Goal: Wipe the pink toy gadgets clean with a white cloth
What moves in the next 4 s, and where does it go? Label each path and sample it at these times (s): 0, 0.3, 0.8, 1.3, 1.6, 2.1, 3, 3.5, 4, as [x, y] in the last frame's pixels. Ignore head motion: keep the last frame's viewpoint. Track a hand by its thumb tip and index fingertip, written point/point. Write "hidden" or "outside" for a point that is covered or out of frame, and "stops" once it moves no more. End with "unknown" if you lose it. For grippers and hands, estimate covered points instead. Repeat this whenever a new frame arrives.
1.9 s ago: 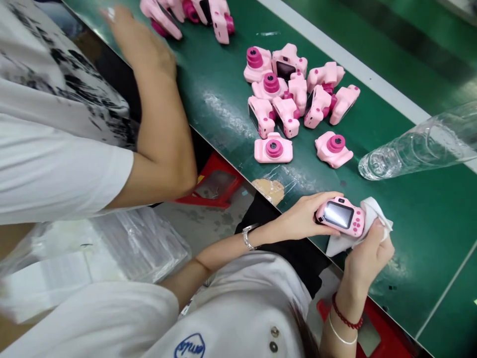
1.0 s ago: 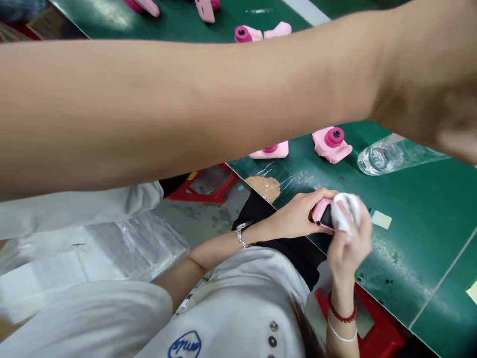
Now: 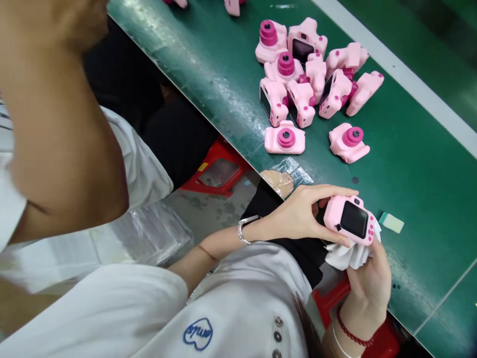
white cloth: [350, 254] [351, 247] outside [451, 158] [376, 220] [377, 216] [384, 240] [326, 221] [350, 224]
pink toy camera: [350, 220] [341, 211] outside outside stops
pink toy camera: [285, 139] [285, 139] [285, 139] [292, 140] [318, 185] [340, 214] [347, 202] [338, 179] [364, 192]
left hand: [352, 246]/[360, 196] [340, 242]/[356, 195] [278, 134]/[274, 121] [298, 154]/[286, 125] [316, 199]/[312, 179] [334, 228]/[352, 193] [342, 167]/[357, 178] [319, 134]/[351, 156] [354, 158]/[376, 187]
right hand: [364, 228]/[359, 217] [359, 226]/[349, 217] outside [476, 142]/outside [383, 220]/[386, 203] [364, 211]/[366, 206] [380, 234]/[387, 227] [333, 229]/[326, 218] [356, 219]/[360, 215]

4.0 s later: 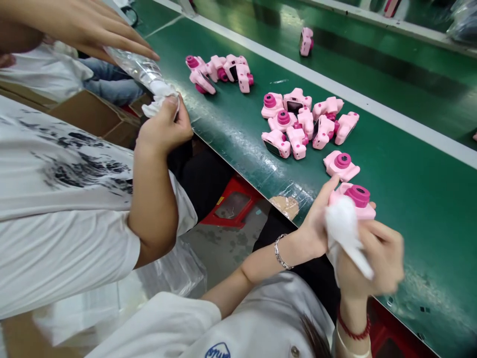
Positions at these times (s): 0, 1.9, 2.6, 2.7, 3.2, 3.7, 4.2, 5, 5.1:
white cloth: [345, 231] [409, 246] [345, 246] [373, 255] [364, 221] [384, 244] [379, 234] [402, 281] [414, 285]
pink toy camera: [355, 202] [345, 223] [345, 207] [342, 206] [351, 217] [349, 206] [345, 214] [340, 218] [337, 219]
left hand: [341, 175]/[362, 196] [342, 210]/[347, 205] [350, 228]/[358, 179] [346, 225]/[360, 176] [357, 188]/[361, 196] [347, 181]/[350, 186] [353, 193]/[358, 197] [327, 196]/[357, 212] [322, 194]/[352, 211]
right hand: [350, 225]/[351, 221] [419, 216]/[394, 223] [348, 250]/[345, 228] [386, 250]/[380, 235] [354, 224]/[351, 225] [376, 241]/[376, 239] [373, 227]/[369, 225] [400, 270]/[360, 252] [406, 269]/[377, 263]

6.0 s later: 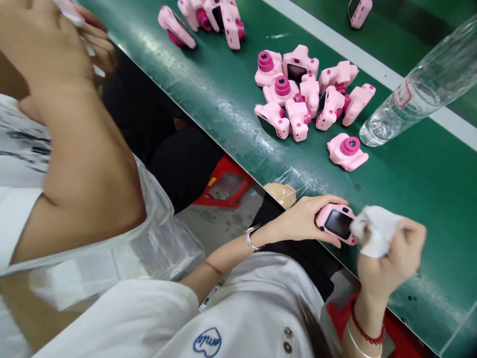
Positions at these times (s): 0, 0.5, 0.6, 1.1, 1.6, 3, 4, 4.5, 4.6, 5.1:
white cloth: [378, 229] [388, 224] [368, 216] [385, 221] [324, 248] outside outside [380, 227] [362, 223] [374, 209]
pink toy camera: [338, 223] [336, 220] [334, 220] [335, 218] [337, 217] outside outside stops
pink toy camera: [347, 151] [347, 151] [347, 151] [347, 151] [347, 151] [352, 153] [350, 163] [339, 217] [327, 199] [322, 208]
left hand: [343, 242]/[350, 207] [342, 240]/[348, 204] [342, 242]/[348, 205] [346, 246]/[346, 207] [338, 234]/[344, 205] [348, 181]/[354, 145] [344, 180]/[357, 148] [334, 248]/[349, 189] [315, 195]/[344, 180] [316, 201]/[347, 194]
right hand: [364, 223]/[362, 216] [377, 218]/[374, 218] [363, 213]/[361, 211] [374, 209]/[375, 211] [325, 245]/[321, 251] outside outside [362, 225]/[368, 212] [369, 220]/[364, 211] [365, 209]/[359, 205]

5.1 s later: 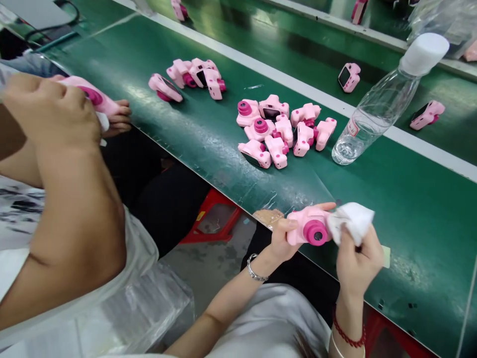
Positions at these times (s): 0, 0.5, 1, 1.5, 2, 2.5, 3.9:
white cloth: [351, 221] [370, 265] [356, 253] [387, 242] [394, 246] [336, 253] [369, 234]
pink toy camera: [309, 227] [325, 217] [327, 203] [336, 216] [329, 213] [326, 208] [327, 219]
left hand: [299, 222]/[328, 210] [308, 202]/[342, 201] [304, 183]/[339, 197] [320, 195]/[343, 207] [302, 190]/[335, 205] [297, 191]/[343, 195] [306, 200]/[343, 206]
right hand: [344, 222]/[339, 219] [340, 263]/[343, 260] [347, 248]/[345, 241] [356, 233]/[365, 230] [380, 235]/[376, 234] [316, 250]/[328, 265] [351, 228]/[361, 218]

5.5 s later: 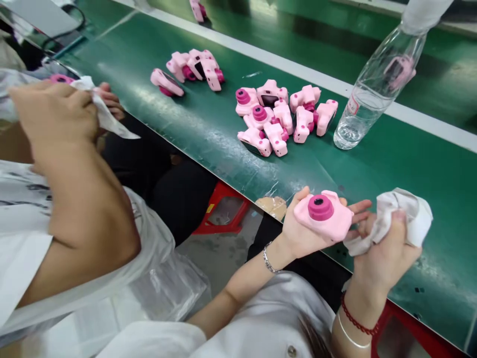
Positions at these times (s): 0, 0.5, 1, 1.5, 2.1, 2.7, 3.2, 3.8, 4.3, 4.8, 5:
white cloth: hidden [363, 205] [365, 257] [383, 242] [353, 252] [359, 229] [348, 246] [327, 231] [364, 222] [352, 208] [376, 212]
pink toy camera: [323, 215] [341, 217] [337, 210] [323, 213] [306, 202] [304, 216] [304, 210] [319, 196] [322, 199] [317, 205] [319, 205]
left hand: [311, 184]/[339, 202] [342, 236]/[345, 176] [345, 232]/[342, 167] [341, 248]/[348, 174] [305, 172]/[330, 179] [314, 192]/[332, 195] [311, 192]/[330, 189] [316, 179]/[317, 172] [336, 228]/[334, 189] [334, 228]/[336, 192] [332, 227]/[335, 192]

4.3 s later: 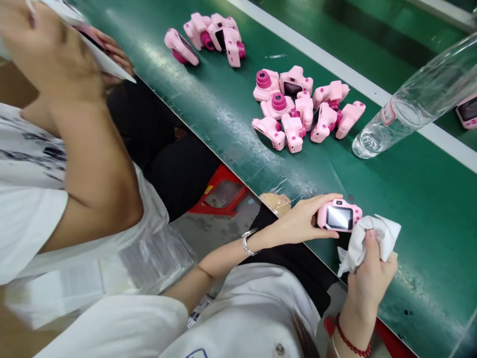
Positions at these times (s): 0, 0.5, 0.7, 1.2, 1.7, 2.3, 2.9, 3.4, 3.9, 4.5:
white cloth: [370, 241] [362, 225] [388, 236] [368, 218] [374, 225] [444, 219] outside [443, 189] [377, 262] [374, 240]
pink toy camera: [339, 216] [333, 221] [334, 221] [332, 225] [339, 240] [417, 194] outside outside stops
pink toy camera: [350, 118] [350, 118] [350, 118] [350, 118] [350, 118] [350, 118] [350, 118] [353, 119] [342, 193] [338, 237]
pink toy camera: [323, 122] [323, 122] [323, 122] [323, 122] [323, 122] [323, 122] [323, 122] [324, 129] [299, 173] [299, 180]
pink toy camera: [331, 93] [331, 93] [331, 93] [331, 93] [331, 93] [331, 93] [331, 93] [328, 118] [325, 148] [325, 150]
left hand: [342, 243]/[345, 200] [339, 243]/[346, 205] [338, 241]/[345, 204] [335, 243]/[344, 206] [346, 266]/[344, 212] [321, 197]/[321, 166] [306, 159]/[293, 115] [373, 100]/[357, 102] [344, 210]/[356, 182] [350, 274]/[349, 205]
right hand: [369, 228]/[365, 227] [353, 222]/[353, 222] [365, 231]/[364, 238] [361, 207]/[355, 206] [363, 218]/[360, 214] [433, 196]/[430, 194] outside unknown

